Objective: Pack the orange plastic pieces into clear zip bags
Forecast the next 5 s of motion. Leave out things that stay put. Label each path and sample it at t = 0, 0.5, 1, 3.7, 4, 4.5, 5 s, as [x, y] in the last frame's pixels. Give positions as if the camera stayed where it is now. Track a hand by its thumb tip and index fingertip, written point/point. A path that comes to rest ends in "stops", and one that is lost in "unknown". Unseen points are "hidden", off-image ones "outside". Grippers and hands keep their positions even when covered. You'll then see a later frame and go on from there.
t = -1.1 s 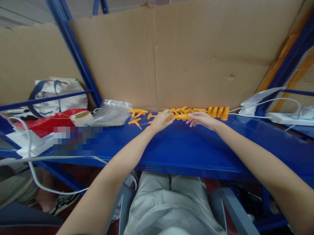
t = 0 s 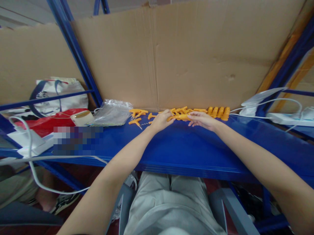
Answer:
orange T-handle corkscrew: [172, 117] [183, 101] [204, 107] stops
orange plastic corkscrew sleeve: [184, 116] [196, 103] [210, 111] hidden hidden hidden hidden
orange T-handle corkscrew: [149, 123] [149, 123] [160, 121] [167, 121] [168, 120] [169, 120] [170, 118]
orange plastic corkscrew sleeve: hidden hidden hidden [205, 120] [193, 119] [189, 119] [186, 117]
left hand: [174, 119]/[173, 118] [169, 115]/[170, 109] [161, 121]/[161, 118] [164, 123]/[165, 122] [166, 122]/[167, 120] [167, 122]/[168, 119] [169, 120]/[170, 119]
right hand: [186, 117]/[186, 116] [197, 104]/[200, 102] [210, 113]/[208, 109] [202, 124]/[202, 119] [192, 122]/[190, 117] [187, 121]/[185, 117] [186, 120]/[183, 115]

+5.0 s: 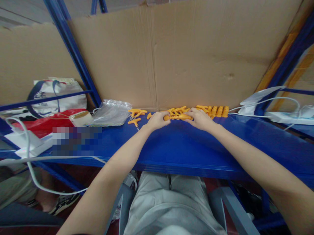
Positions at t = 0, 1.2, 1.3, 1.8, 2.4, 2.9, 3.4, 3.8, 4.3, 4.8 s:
left hand: [168, 120]/[169, 118] [168, 121]/[169, 117] [168, 121]/[168, 117] [171, 119]/[167, 117] [171, 119]/[168, 115] [175, 119]/[170, 118] stops
right hand: [185, 119]/[182, 114] [183, 120]/[180, 113] [183, 121]/[181, 111] [182, 116]/[184, 118] [183, 119]/[187, 117] [185, 112]/[185, 114] [188, 108]/[189, 117] [189, 110]/[190, 118] [188, 108]/[193, 117] [188, 109]/[191, 120]

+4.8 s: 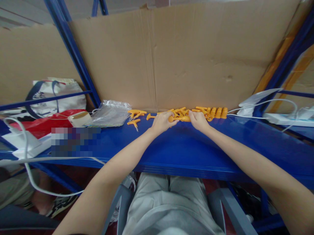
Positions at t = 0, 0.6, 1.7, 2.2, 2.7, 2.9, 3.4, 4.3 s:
orange T-handle corkscrew: [173, 119] [173, 119] [172, 121] [174, 124] [174, 124] [174, 124] [174, 124] [174, 104]
orange plastic corkscrew sleeve: [185, 119] [185, 119] [184, 122] [186, 125] [186, 126] [186, 126] [186, 126] [183, 106]
orange T-handle corkscrew: [150, 117] [150, 117] [150, 117] [150, 117] [151, 116] [150, 117] [154, 118] [156, 124]
left hand: [176, 120]/[173, 117] [176, 121]/[173, 116] [175, 122]/[171, 119] [152, 120]/[153, 116] [157, 119]/[159, 115] [157, 119]/[159, 114] [154, 121]/[157, 120] [156, 123]/[158, 124]
right hand: [188, 110]/[190, 121] [186, 110]/[188, 121] [181, 124]/[182, 123] [183, 128]/[184, 127] [182, 127]/[185, 128] [182, 127]/[185, 128] [182, 128]/[184, 129] [181, 108]/[181, 104]

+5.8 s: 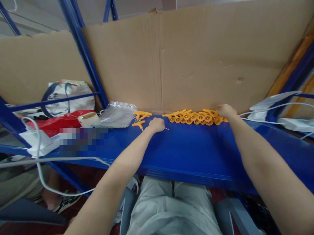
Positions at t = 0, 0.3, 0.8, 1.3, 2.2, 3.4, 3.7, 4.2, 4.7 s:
orange T-handle corkscrew: [163, 126] [163, 127] [163, 126] [163, 127] [163, 126] [173, 123] [173, 123] [173, 123] [176, 122]
orange plastic corkscrew sleeve: hidden hidden [219, 120] [219, 120] [217, 125] [199, 122] [195, 123] [194, 122] [191, 122]
left hand: [162, 125]/[163, 126] [162, 125]/[163, 126] [162, 125]/[163, 127] [162, 125]/[163, 126] [162, 125]/[163, 127] [172, 126]/[172, 124] [172, 125]/[172, 124] [171, 125]/[172, 123] [175, 125]/[175, 121]
right hand: [216, 110]/[215, 107] [215, 114]/[213, 110] [219, 117]/[215, 114] [218, 114]/[214, 112] [217, 119]/[215, 121] [198, 124]/[195, 120] [193, 125]/[191, 121] [194, 124]/[190, 120] [191, 125]/[183, 118]

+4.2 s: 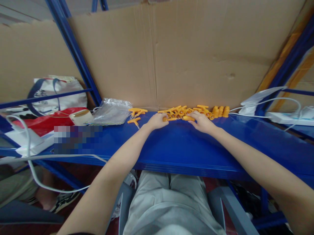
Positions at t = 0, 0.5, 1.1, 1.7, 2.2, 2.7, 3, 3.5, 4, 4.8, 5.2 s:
orange T-handle corkscrew: [168, 119] [171, 118] [171, 117] [171, 117] [171, 117] [172, 117] [172, 117] [172, 117] [171, 118] [176, 116] [179, 100]
orange plastic corkscrew sleeve: [189, 118] [185, 118] [184, 117] [184, 117] [185, 117] [185, 117] [185, 117] [185, 117] [185, 118] [188, 114] [191, 102]
orange T-handle corkscrew: [135, 121] [135, 121] [135, 121] [135, 121] [135, 121] [135, 121] [135, 121] [135, 121] [135, 121] [138, 120] [149, 122]
left hand: [166, 121]/[167, 119] [170, 121]/[170, 117] [170, 119]/[169, 116] [173, 118]/[169, 115] [174, 119]/[170, 114] [175, 119]/[171, 114] [175, 119]/[172, 114] [175, 119]/[172, 114] [174, 120]/[172, 115] [140, 124]/[142, 122] [149, 123]/[151, 122]
right hand: [188, 120]/[185, 116] [185, 121]/[178, 114] [187, 114]/[184, 112] [185, 115]/[187, 120] [187, 114]/[190, 121] [186, 114]/[186, 119] [186, 115]/[185, 118] [186, 119]/[186, 117] [186, 119]/[187, 117] [189, 114]/[192, 111] [187, 106]/[189, 98]

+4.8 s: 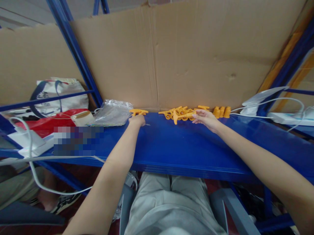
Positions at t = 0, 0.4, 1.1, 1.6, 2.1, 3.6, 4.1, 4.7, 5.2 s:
orange T-handle corkscrew: [177, 117] [180, 101] [172, 109] stops
orange plastic corkscrew sleeve: [189, 115] [192, 103] [179, 112] hidden hidden hidden hidden hidden hidden
orange T-handle corkscrew: [139, 121] [151, 123] [159, 124] [160, 124] [159, 124] [162, 123] [164, 124] [168, 123] [169, 121]
orange plastic corkscrew sleeve: hidden hidden [213, 117] [213, 117] [213, 117] hidden [201, 120] [193, 122] [189, 121]
left hand: [141, 125]/[143, 123] [150, 124]/[152, 123] [159, 125]/[161, 125] [159, 125]/[161, 125] [159, 125]/[161, 125] [164, 124]/[165, 123] [160, 125]/[162, 125] [165, 126]/[168, 123] [168, 125]/[170, 121]
right hand: [190, 115]/[193, 112] [188, 107]/[190, 99] [175, 112]/[172, 109] [183, 111]/[178, 106] [219, 113]/[215, 109] unknown

